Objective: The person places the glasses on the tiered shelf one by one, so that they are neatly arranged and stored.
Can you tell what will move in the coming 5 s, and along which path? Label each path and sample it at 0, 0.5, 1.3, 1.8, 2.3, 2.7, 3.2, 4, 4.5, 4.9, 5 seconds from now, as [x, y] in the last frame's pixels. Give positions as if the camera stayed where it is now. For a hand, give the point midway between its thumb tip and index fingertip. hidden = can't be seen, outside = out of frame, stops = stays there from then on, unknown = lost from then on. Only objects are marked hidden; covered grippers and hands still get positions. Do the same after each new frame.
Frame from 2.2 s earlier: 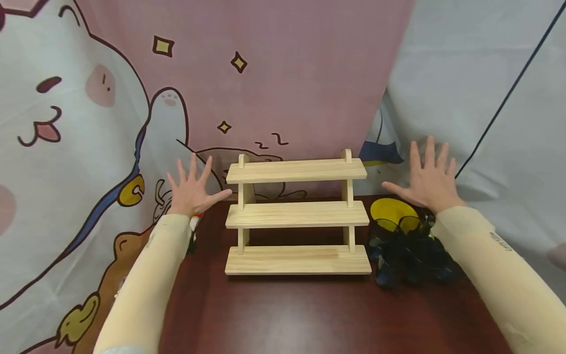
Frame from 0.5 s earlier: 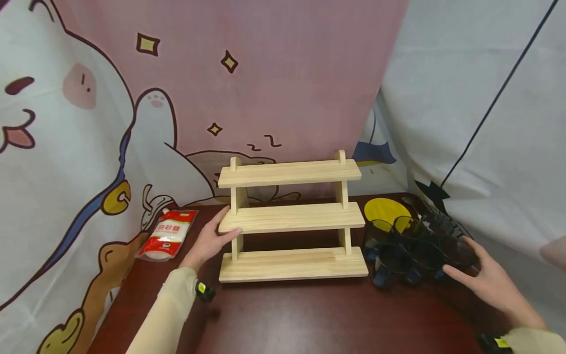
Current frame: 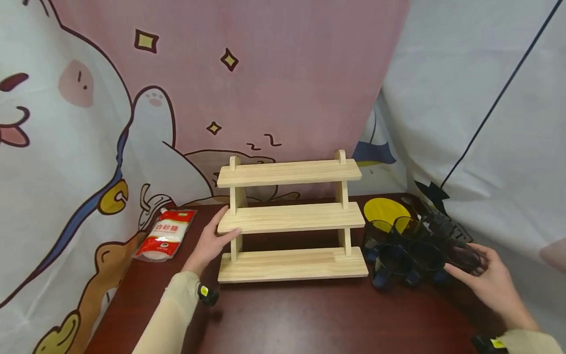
dark translucent glass: [458, 263] [471, 267] [480, 230] [418, 204] [363, 187] [326, 176] [301, 166] [284, 160] [277, 155] [273, 154] [272, 153]
right hand: [467, 254] [484, 256] [496, 217] [429, 191] [371, 173] [333, 161] [306, 151] [287, 144] [280, 140] [276, 139] [275, 139]

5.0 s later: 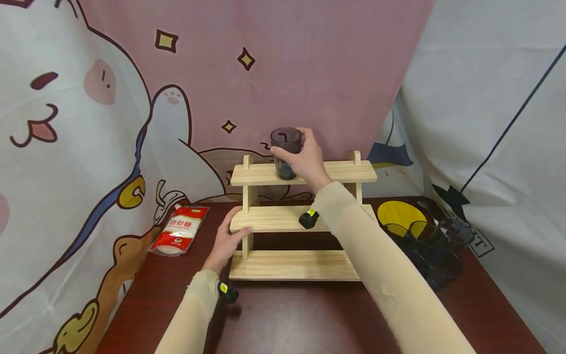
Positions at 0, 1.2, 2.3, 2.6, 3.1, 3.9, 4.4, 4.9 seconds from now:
dark translucent glass: [441, 268] [441, 268] [441, 268] [441, 268] [441, 268] [442, 270] [446, 271] [454, 275]
right hand: [289, 138] [328, 163] [431, 233] [447, 250] [449, 259] [446, 261] [450, 265] [458, 266]

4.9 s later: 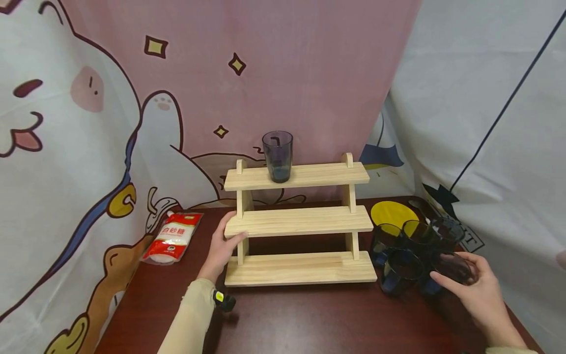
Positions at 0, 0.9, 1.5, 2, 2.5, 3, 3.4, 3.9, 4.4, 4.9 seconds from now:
dark translucent glass: [447, 273] [475, 260] [450, 235] [407, 215] [368, 190] [345, 174] [336, 165] [328, 159] [324, 155] [320, 153]
right hand: [451, 264] [486, 242] [458, 219] [412, 198] [375, 175] [352, 159] [343, 148] [333, 143] [329, 138] [325, 136]

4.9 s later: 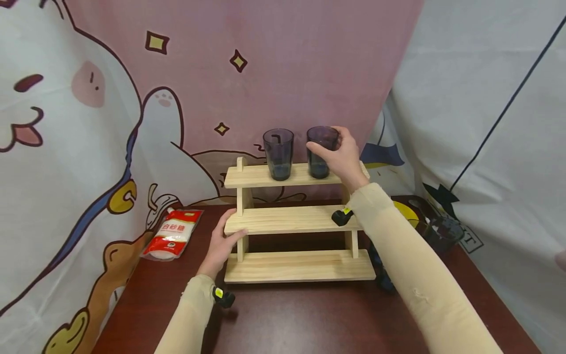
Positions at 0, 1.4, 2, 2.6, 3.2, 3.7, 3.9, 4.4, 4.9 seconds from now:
right hand: [325, 134] [358, 147] [395, 177] [409, 225] [411, 266] [408, 265] stops

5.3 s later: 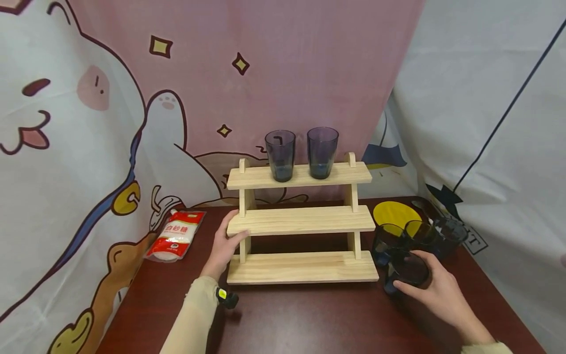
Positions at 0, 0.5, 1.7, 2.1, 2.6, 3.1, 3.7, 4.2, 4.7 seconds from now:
dark translucent glass: [406, 274] [414, 278] [366, 246] [340, 235] [316, 219] [301, 213] [290, 207] [287, 204] [285, 204]
right hand: [408, 268] [414, 270] [370, 234] [344, 222] [318, 207] [302, 200] [292, 195] [288, 192] [287, 192]

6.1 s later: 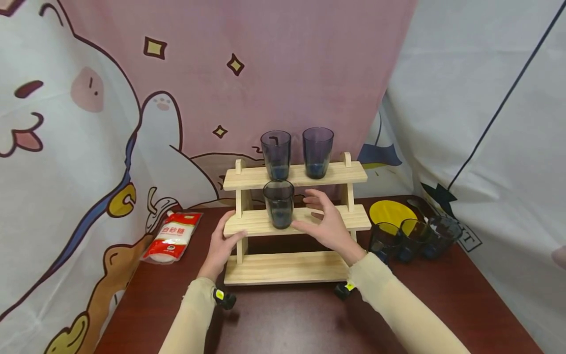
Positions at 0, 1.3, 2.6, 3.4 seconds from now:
right hand: [306, 206] [404, 228] [454, 232] [450, 227]

